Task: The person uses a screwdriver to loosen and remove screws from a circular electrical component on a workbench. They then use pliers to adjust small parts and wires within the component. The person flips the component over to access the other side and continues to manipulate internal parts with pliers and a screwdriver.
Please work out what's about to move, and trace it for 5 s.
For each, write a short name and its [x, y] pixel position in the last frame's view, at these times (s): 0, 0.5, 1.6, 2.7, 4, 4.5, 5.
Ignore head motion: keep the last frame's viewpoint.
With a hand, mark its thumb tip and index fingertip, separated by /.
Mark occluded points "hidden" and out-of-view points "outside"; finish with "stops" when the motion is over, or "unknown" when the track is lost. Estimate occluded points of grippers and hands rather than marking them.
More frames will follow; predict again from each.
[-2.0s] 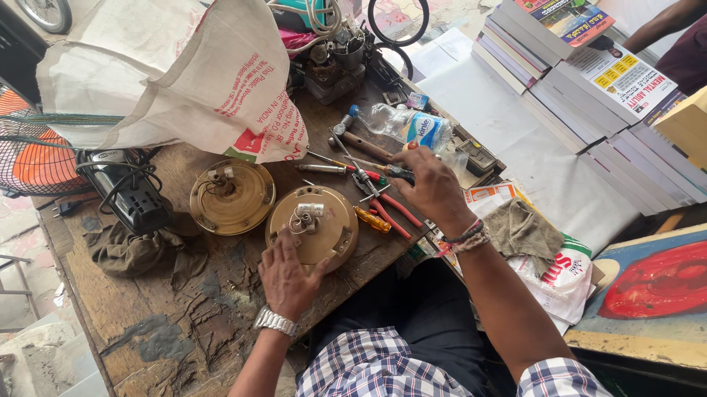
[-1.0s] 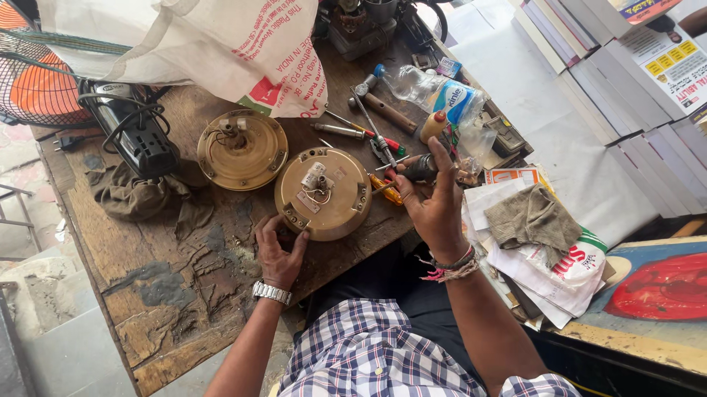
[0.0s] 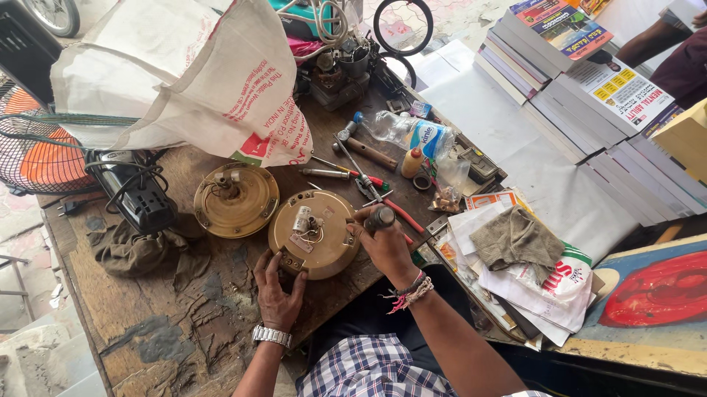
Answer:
black-handled screwdriver: [376, 221] [366, 207] [386, 209] [386, 216] [408, 212] stops
left hand: [305, 274]/[277, 252] [304, 274]/[277, 251] [304, 273]/[278, 251] [306, 272]/[278, 253] [358, 239]/[356, 237] [351, 236]/[348, 235] [353, 239]/[349, 235]
right hand: [349, 228]/[358, 215] [349, 223]/[354, 203] [364, 223]/[364, 208] [363, 225]/[366, 219] [385, 214]/[385, 212] stops

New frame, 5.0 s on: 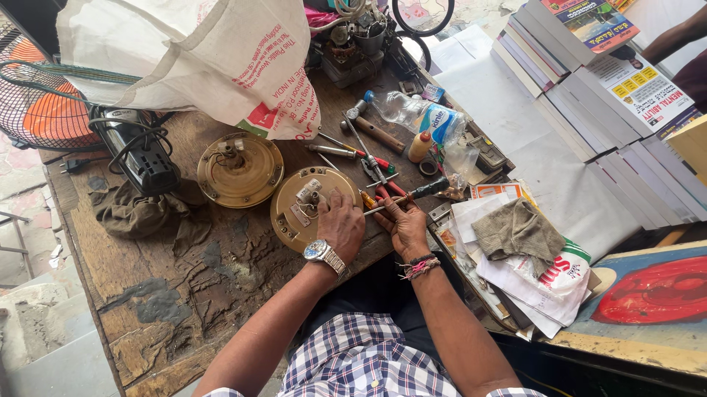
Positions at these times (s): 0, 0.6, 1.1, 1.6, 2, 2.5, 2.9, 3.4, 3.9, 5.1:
black-handled screwdriver: [409, 196] [413, 202] [412, 203] [412, 202] [413, 202] [414, 204] [416, 207] [416, 204] [419, 204] [390, 208]
left hand: [355, 219]/[351, 215] [352, 219]/[345, 228] [347, 230]/[346, 230] [347, 234]/[342, 231] [346, 237]/[341, 233] [346, 243]/[345, 242] [342, 247]/[342, 243] [232, 267]/[231, 267] [219, 261]/[217, 264] [328, 281]/[297, 245]
right hand: [387, 198]/[388, 197] [397, 199]/[395, 199] [395, 200]/[395, 201] [396, 199]/[394, 200] [397, 199]/[396, 199] [399, 201]/[397, 202] [400, 205]/[401, 205] [395, 206]/[401, 203] [402, 204]/[405, 202] [362, 216]/[365, 209]

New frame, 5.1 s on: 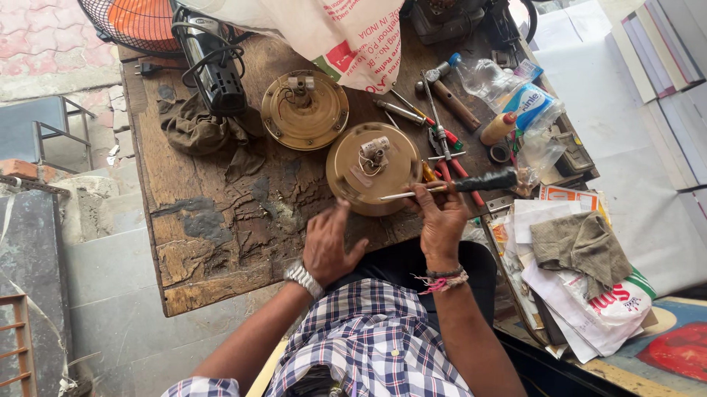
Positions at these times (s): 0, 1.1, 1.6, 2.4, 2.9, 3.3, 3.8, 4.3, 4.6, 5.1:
black-handled screwdriver: [453, 186] [438, 182] [431, 173] [432, 183] [468, 189] [462, 186] [429, 199] [425, 223] [467, 185] [418, 213]
left hand: [364, 243]/[343, 200] [362, 217]/[354, 185] [398, 213]/[399, 196] [401, 202]/[399, 193] [396, 206]/[395, 189] stops
right hand: [420, 188]/[425, 182] [411, 193]/[414, 188] [404, 188]/[408, 176] [408, 193]/[410, 176] [431, 189]/[436, 185] [427, 189]/[433, 185] [408, 199]/[414, 195] [408, 209]/[413, 205] [443, 182]/[442, 181] [404, 203]/[411, 200]

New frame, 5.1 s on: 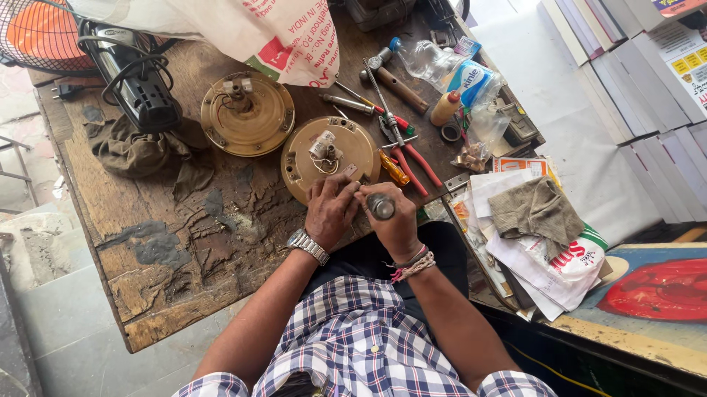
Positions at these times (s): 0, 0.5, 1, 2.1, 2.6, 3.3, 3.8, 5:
black-handled screwdriver: [377, 204] [419, 179] [429, 180] [427, 181] [424, 179] [365, 220] [371, 223] [437, 191]
bunch of small metal screws: hidden hidden hidden hidden hidden [228, 224] [219, 207] [185, 232]
left hand: [357, 201]/[357, 183] [359, 201]/[360, 189] [357, 197]/[354, 191] [350, 209]/[354, 200] [236, 190]/[235, 188] [203, 237]/[202, 236] [228, 209]/[230, 214] [208, 238]/[206, 230]
right hand: [362, 196]/[368, 191] [402, 176]/[398, 176] [410, 178]/[408, 178] [405, 180]/[405, 179] [394, 182]/[397, 179] [335, 235]/[334, 228] [343, 236]/[342, 231] [404, 195]/[407, 188]

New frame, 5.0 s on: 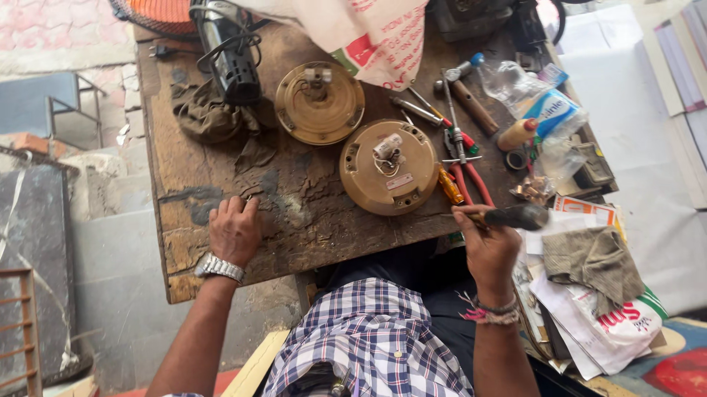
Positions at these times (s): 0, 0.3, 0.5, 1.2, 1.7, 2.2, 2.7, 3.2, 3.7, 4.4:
round tan ceiling fan motor with red band: [389, 168] [389, 168] [389, 167] [391, 167] [373, 168] [415, 167] [399, 153] [397, 152] [398, 155] [385, 150]
black-handled screwdriver: [495, 217] [466, 211] [471, 218] [456, 249] [474, 242] [457, 242] [413, 224] [415, 222] [423, 233] [403, 236]
left hand: [256, 213]/[255, 205] [319, 209]/[308, 191] [351, 196]/[335, 182] [370, 170]/[359, 172] [377, 167]/[342, 117] [433, 181]/[396, 108] [395, 140]/[346, 112] [396, 148]/[341, 108] [396, 149]/[352, 116] [376, 133]/[333, 113]
right hand: [458, 214]/[462, 208] [445, 208]/[456, 197] [459, 218]/[474, 206] [462, 259]/[468, 251] [495, 258]/[487, 244] [429, 261]/[430, 250] [405, 233]/[403, 227] [412, 236]/[402, 229] [424, 234]/[409, 233] [403, 229]/[381, 236]

